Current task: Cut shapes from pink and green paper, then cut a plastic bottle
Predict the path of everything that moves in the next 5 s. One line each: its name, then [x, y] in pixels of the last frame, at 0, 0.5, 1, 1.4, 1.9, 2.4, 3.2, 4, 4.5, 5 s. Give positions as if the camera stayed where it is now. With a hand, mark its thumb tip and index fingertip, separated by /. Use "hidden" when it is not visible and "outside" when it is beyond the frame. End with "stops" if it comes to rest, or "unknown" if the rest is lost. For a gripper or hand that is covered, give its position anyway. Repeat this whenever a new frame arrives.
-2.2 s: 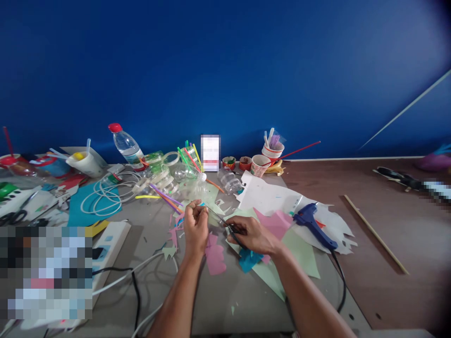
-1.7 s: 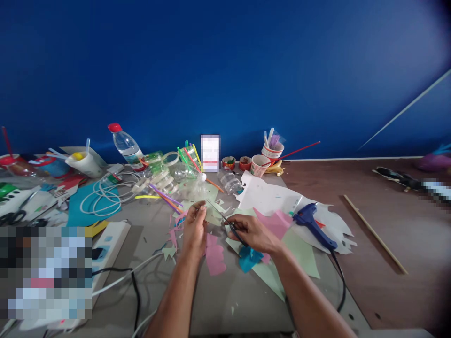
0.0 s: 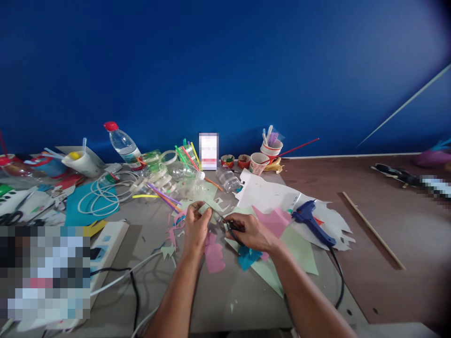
black-handled scissors: [225, 221] [225, 220] [224, 221] [224, 221] [224, 220] [226, 221] [229, 223] [230, 225] [230, 222] [233, 227]
small green paper cutout: [208, 211] [208, 212] [208, 212] [208, 212] [209, 212] [216, 215] [217, 217] [217, 217] [218, 215] [222, 221]
left hand: [211, 207]/[202, 204] [212, 207]/[205, 204] [211, 207]/[205, 203] [211, 207]/[205, 204] [212, 208]/[205, 204] [218, 211]/[210, 207] [220, 213]/[213, 217] [215, 208]/[212, 213] [217, 211]/[212, 216] [219, 213]/[214, 217]

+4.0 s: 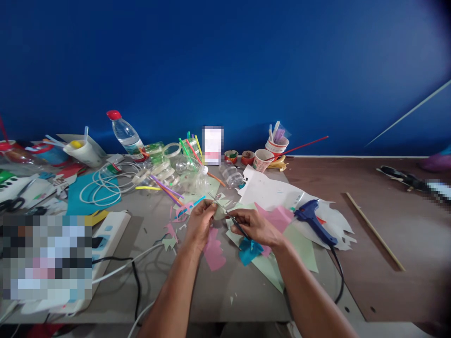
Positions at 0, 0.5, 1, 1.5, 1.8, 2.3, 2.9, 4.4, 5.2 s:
black-handled scissors: [232, 220] [232, 218] [235, 222] [236, 220] [234, 221] [230, 220] [228, 220] [227, 218] [246, 196]
left hand: [217, 202]/[214, 208] [220, 206]/[215, 211] [222, 208]/[217, 212] [227, 210]/[222, 213] [226, 210]/[221, 215] [226, 209]/[221, 215] [218, 204]/[215, 212] [218, 204]/[213, 214] [222, 206]/[218, 211]
right hand: [230, 229]/[224, 223] [230, 226]/[223, 214] [232, 232]/[226, 220] [232, 229]/[225, 216] [228, 229]/[223, 215] [228, 227]/[222, 215] [226, 229]/[220, 217] [224, 224]/[222, 221] [237, 208]/[241, 193]

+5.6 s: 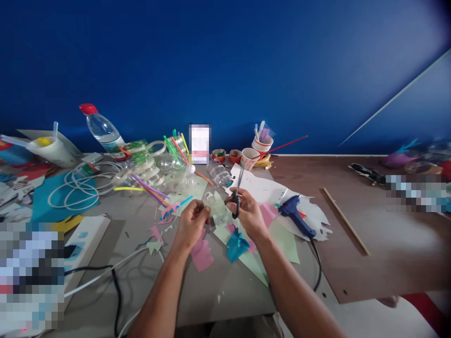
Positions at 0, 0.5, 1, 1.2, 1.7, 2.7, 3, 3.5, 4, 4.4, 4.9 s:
black-handled scissors: [237, 193] [239, 193] [235, 195] [242, 192] [233, 196] [238, 197] [234, 199] [236, 195] [234, 194] [243, 193] [218, 220]
small green paper cutout: [217, 208] [218, 200] [213, 203] [212, 204] [217, 202] [218, 200] [214, 204] [218, 208] [219, 207] [214, 204] [195, 206]
left hand: [210, 207]/[205, 213] [219, 208]/[217, 208] [211, 203]/[208, 205] [213, 206]/[210, 212] [215, 211]/[215, 213] [227, 212]/[225, 204] [221, 207]/[219, 206] [223, 212]/[218, 209] [220, 211]/[215, 207] [212, 204]/[208, 207] [192, 198]/[189, 203]
right hand: [227, 204]/[231, 190] [227, 203]/[234, 191] [225, 205]/[230, 193] [231, 201]/[236, 188] [224, 208]/[230, 189] [228, 202]/[237, 191] [224, 207]/[233, 193] [225, 205]/[233, 186] [224, 204]/[232, 187] [234, 200]/[236, 189] [220, 234]/[214, 226]

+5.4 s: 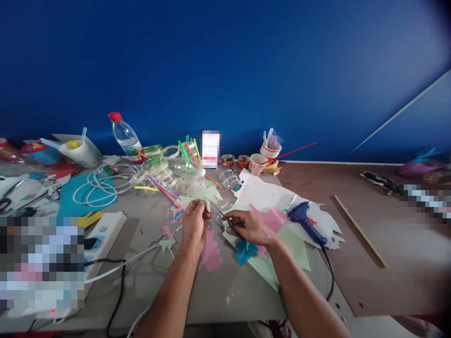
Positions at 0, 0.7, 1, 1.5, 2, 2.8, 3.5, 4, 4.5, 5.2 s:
small green paper cutout: [208, 207] [216, 212] [218, 214] [219, 212] [217, 212] [218, 211] [221, 209] [216, 211] [219, 209] [215, 204]
left hand: [209, 200]/[204, 206] [218, 204]/[211, 211] [219, 207]/[212, 214] [217, 205]/[214, 214] [214, 203]/[211, 210] [215, 204]/[212, 210] [222, 206]/[215, 214] [213, 201]/[208, 205] [219, 204]/[211, 210] [218, 204]/[212, 210]

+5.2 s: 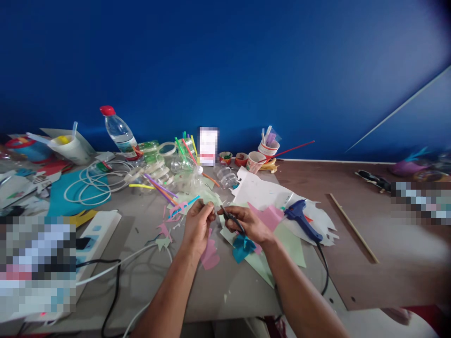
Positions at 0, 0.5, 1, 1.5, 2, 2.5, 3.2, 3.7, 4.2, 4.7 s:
black-handled scissors: [226, 214] [226, 207] [233, 199] [239, 197] [242, 200] [241, 198] [240, 203] [236, 203] [225, 212] [225, 212]
small green paper cutout: [213, 203] [212, 201] [211, 196] [214, 196] [216, 197] [217, 197] [216, 196] [214, 194] [212, 195] [223, 196]
left hand: [216, 202]/[209, 209] [214, 202]/[207, 208] [210, 201]/[206, 209] [214, 202]/[209, 210] [216, 203]/[212, 210] [218, 203]/[213, 210] [216, 203]/[213, 210] [214, 202]/[209, 211] [213, 202]/[208, 209] [200, 197]/[201, 205]
right hand: [227, 221]/[216, 215] [231, 212]/[221, 208] [232, 210]/[231, 199] [237, 212]/[235, 204] [233, 209]/[231, 198] [231, 207]/[228, 194] [231, 205]/[229, 207] [229, 207]/[228, 210] [220, 201]/[219, 205] [234, 198]/[235, 205]

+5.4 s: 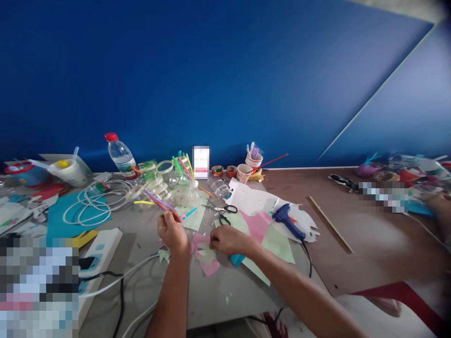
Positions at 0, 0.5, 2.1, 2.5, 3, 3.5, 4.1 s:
small green paper cutout: [206, 254] hidden [205, 242] hidden hidden hidden hidden
light green paper sheet: [192, 212] [192, 212] [196, 203] [202, 194] [215, 187] [195, 191] [232, 194]
clear plastic bottle with white cap: [190, 196] [190, 196] [190, 196] [192, 189] [202, 195] [195, 212] [202, 202]
left hand: [168, 211]/[174, 218] [173, 210]/[179, 217] [181, 210]/[185, 212] [195, 209]/[194, 205] [195, 208]/[188, 201] [204, 213]/[189, 200] [208, 218]/[205, 201]
right hand: [213, 246]/[213, 247] [202, 285]/[195, 252] [204, 194]/[202, 189] [212, 175]/[206, 172] [215, 174]/[209, 172] [206, 190]/[198, 189] [241, 172]/[239, 170]

